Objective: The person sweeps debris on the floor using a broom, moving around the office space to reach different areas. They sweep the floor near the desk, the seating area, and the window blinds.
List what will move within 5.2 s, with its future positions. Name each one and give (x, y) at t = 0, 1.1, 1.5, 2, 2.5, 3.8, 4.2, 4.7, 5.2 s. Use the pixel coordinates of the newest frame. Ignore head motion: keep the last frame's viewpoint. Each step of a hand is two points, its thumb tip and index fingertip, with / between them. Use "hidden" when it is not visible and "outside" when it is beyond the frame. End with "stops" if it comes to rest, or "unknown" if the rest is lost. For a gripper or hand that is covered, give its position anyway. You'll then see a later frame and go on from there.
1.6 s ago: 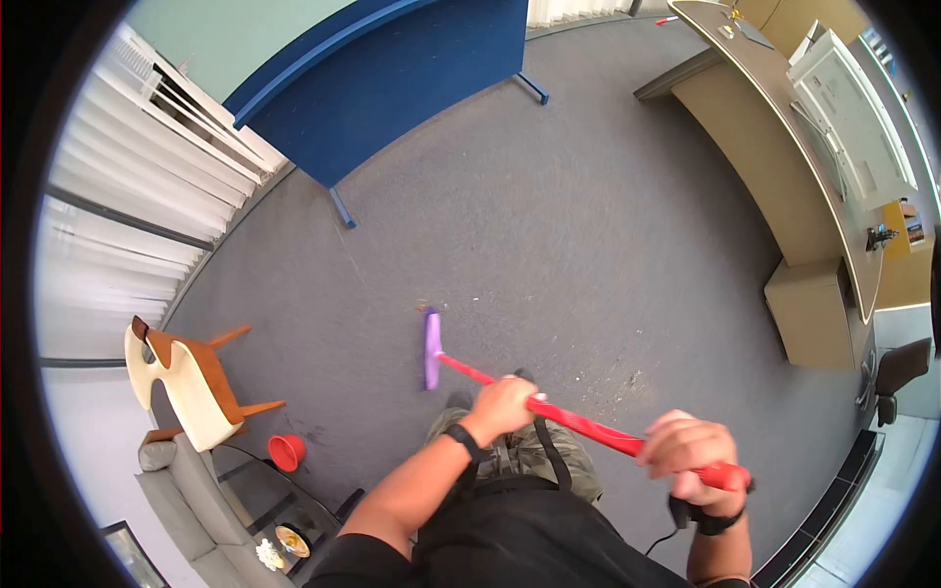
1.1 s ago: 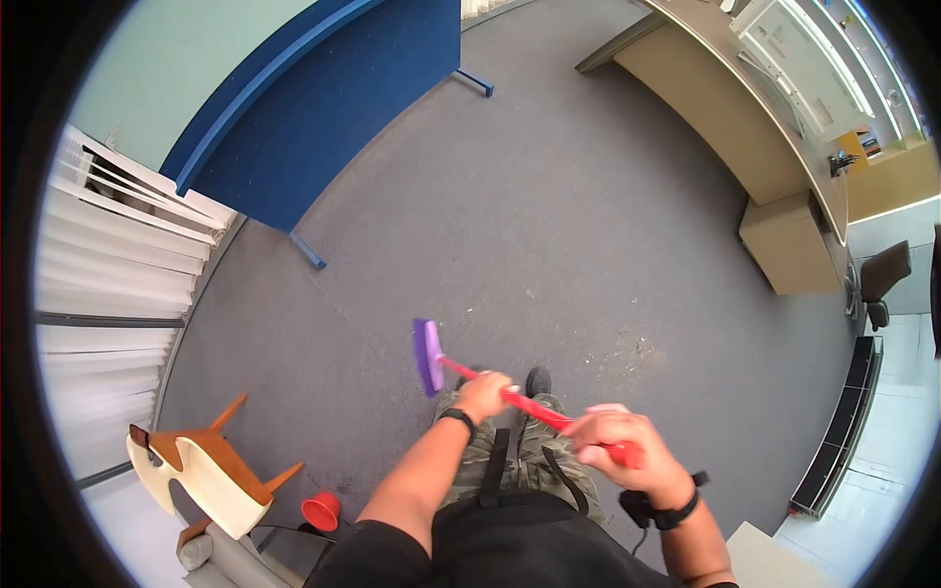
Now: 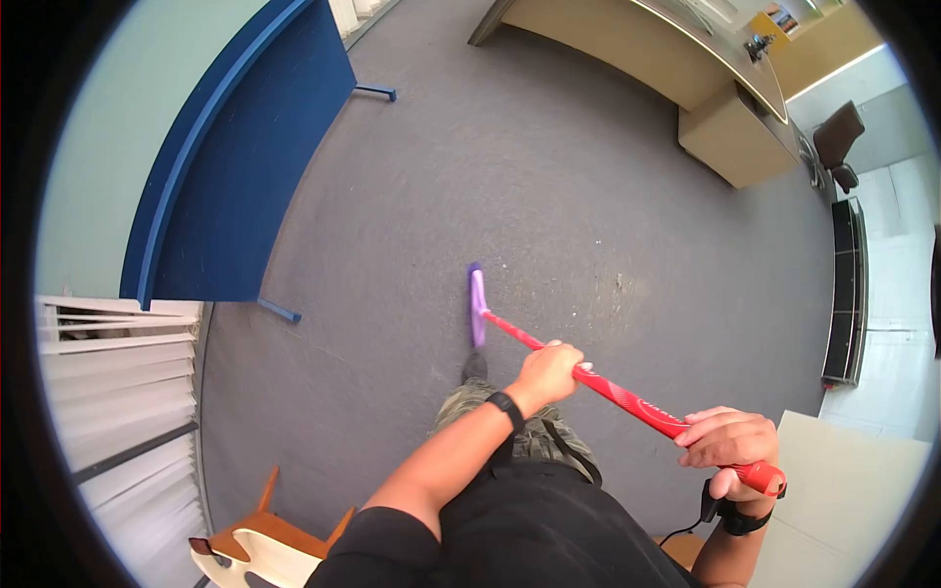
broom with red handle and purple head: (576, 372) (605, 390) (580, 420) (457, 339) (590, 344) (520, 157) (381, 104) (389, 86) (341, 84)
left hand: (585, 366)/(568, 370) (598, 388)/(589, 387) (562, 417)/(567, 413) (465, 328)/(446, 333) (598, 335)/(578, 336) (535, 195)/(519, 204) (400, 143)/(384, 152) (428, 129)/(419, 137) (369, 122)/(357, 130)
right hand: (697, 497)/(689, 460) (669, 508)/(680, 478) (655, 525)/(665, 505) (528, 378)/(522, 373) (644, 432)/(648, 421) (577, 129)/(582, 127) (424, 61)/(429, 69) (344, 39)/(362, 36) (340, 41)/(349, 41)

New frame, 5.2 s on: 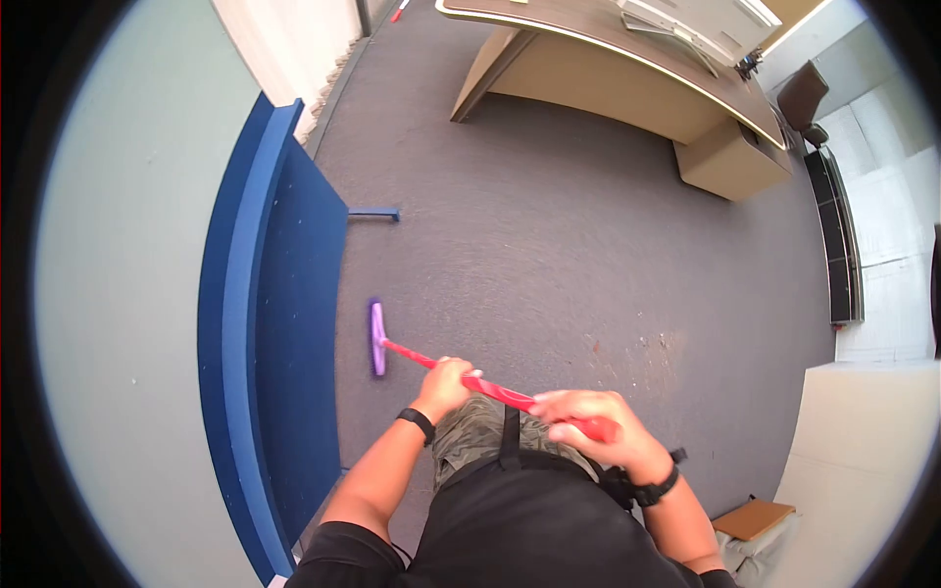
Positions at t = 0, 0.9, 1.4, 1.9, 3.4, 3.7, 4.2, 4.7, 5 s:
broom with red handle and purple head: (470, 382) (544, 298) (679, 280) (600, 207) (629, 118) (603, 99) (632, 97) (643, 106) (611, 95)
left hand: (485, 374)/(470, 381) (533, 310)/(515, 313) (656, 304)/(644, 302) (571, 232)/(554, 230) (616, 144)/(604, 139) (579, 122)/(568, 119) (604, 119)/(597, 112) (613, 127)/(607, 121) (579, 115)/(572, 108)
right hand: (552, 441)/(553, 426) (634, 339)/(630, 326) (743, 299)/(748, 297) (681, 230)/(684, 225) (692, 121)/(691, 129) (651, 103)/(651, 101) (680, 101)/(681, 98) (688, 104)/(691, 103) (655, 94)/(654, 92)

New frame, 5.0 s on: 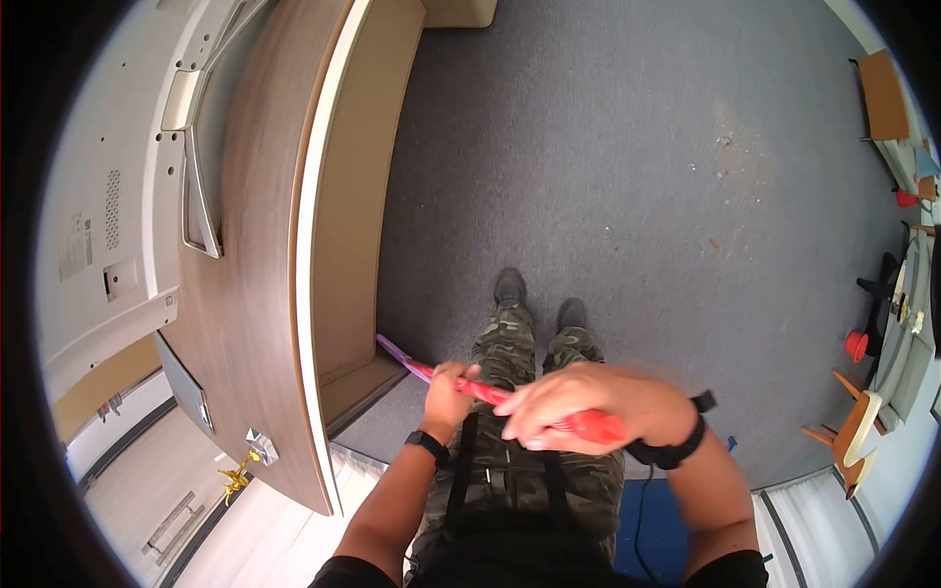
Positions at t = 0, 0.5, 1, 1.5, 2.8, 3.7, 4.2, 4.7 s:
broom with red handle and purple head: (468, 387) (477, 360) (448, 309) (429, 349) (530, 358) (616, 311) (662, 389) (784, 378)
left hand: (479, 369)/(467, 379) (496, 350)/(479, 357) (447, 320)/(444, 315) (451, 339)/(443, 349) (530, 339)/(512, 344) (586, 298)/(567, 298) (638, 371)/(618, 374) (743, 338)/(722, 341)
right hand: (547, 445)/(535, 438) (586, 419)/(584, 406) (417, 332)/(437, 330) (446, 377)/(445, 369) (643, 478)/(648, 458) (716, 443)/(734, 425) (772, 528)/(770, 510) (808, 542)/(822, 523)

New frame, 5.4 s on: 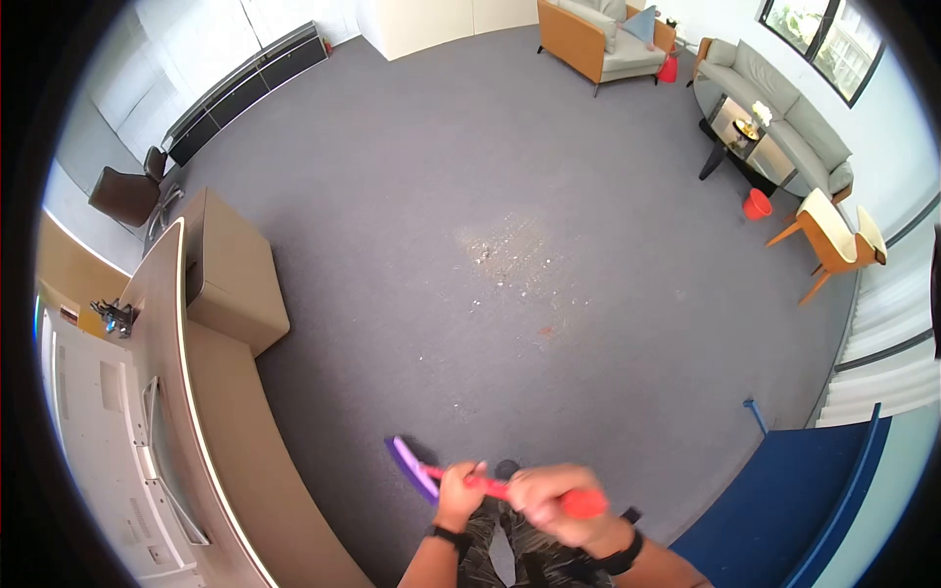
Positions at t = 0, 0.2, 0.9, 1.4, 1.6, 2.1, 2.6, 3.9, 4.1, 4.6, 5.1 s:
broom with red handle and purple head: (478, 482) (518, 448) (483, 480) (403, 507) (359, 512) (272, 469) (257, 391) (303, 298) (319, 291) (303, 287) (293, 300)
left hand: (485, 468)/(470, 482) (530, 422)/(510, 438) (517, 461)/(501, 475) (451, 493)/(436, 507) (406, 501)/(393, 514) (346, 452)/(340, 462) (303, 404)/(298, 416) (329, 326)/(320, 331) (339, 326)/(336, 317) (332, 321)/(322, 326) (329, 344)/(313, 346)
right hand: (522, 521)/(535, 520) (616, 556)/(620, 539) (549, 545)/(561, 543) outside/(490, 584) (365, 554)/(389, 551) (175, 557)/(215, 556) (228, 356)/(244, 368) (329, 250)/(328, 263) (352, 206)/(356, 241) (298, 250)/(301, 272) (290, 252)/(300, 276)

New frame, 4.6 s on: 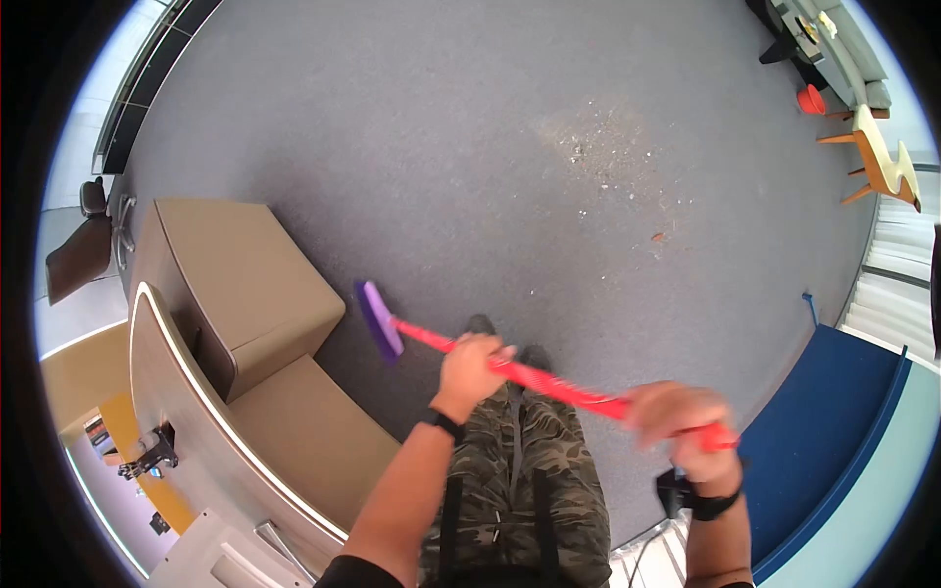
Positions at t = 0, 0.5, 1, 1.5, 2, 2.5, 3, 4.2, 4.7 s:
broom with red handle and purple head: (503, 366) (526, 416) (689, 420) (653, 340) (614, 396) (754, 379) (632, 420) (798, 409) (806, 386)
left hand: (512, 355)/(494, 365) (537, 400)/(510, 409) (668, 390)/(637, 399) (615, 329)/(594, 328) (573, 376)/(545, 383) (717, 362)/(696, 361) (588, 387)/(564, 392) (762, 373)/(740, 381) (757, 350)/(734, 355)
right hand: (685, 448)/(655, 449) (734, 493)/(702, 481) unknown

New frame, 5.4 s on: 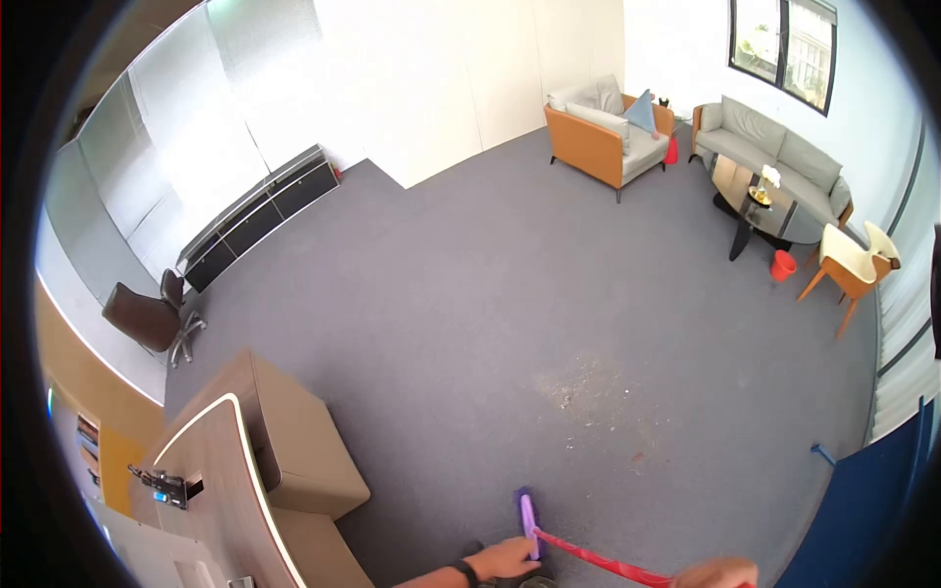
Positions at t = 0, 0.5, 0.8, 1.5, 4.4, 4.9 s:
broom with red handle and purple head: (610, 564) outside (494, 572) (392, 554) (735, 366) (631, 315)
left hand: (539, 564)/(538, 551) (377, 548)/(373, 543) (342, 536)/(340, 533) (323, 561)/(319, 551) (695, 352)/(695, 356) (580, 269)/(589, 270)
right hand: outside (532, 585)/outside (485, 555)/(492, 561) (397, 536)/(413, 532) (706, 388)/(709, 390) (618, 354)/(622, 349)

